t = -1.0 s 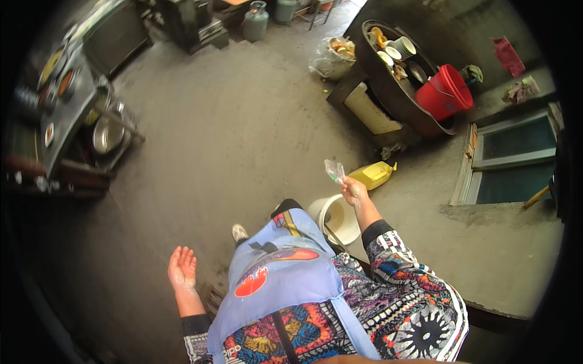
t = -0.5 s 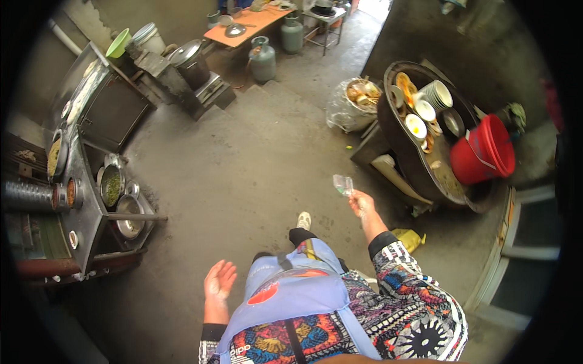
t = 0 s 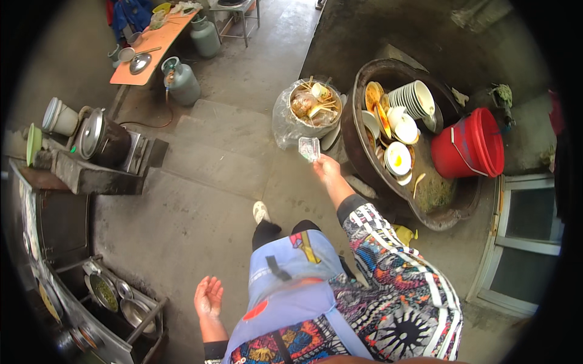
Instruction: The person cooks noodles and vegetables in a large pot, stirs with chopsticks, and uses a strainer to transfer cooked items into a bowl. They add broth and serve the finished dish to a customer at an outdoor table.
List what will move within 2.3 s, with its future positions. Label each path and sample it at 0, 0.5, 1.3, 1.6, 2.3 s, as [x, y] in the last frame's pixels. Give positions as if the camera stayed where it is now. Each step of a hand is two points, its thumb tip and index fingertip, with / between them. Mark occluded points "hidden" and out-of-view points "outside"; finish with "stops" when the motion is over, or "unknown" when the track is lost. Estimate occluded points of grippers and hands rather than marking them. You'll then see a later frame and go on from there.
left hand: [204, 283]/[207, 278] [224, 186]/[225, 184] unknown
right hand: [319, 159]/[317, 155] [302, 104]/[300, 103] unknown

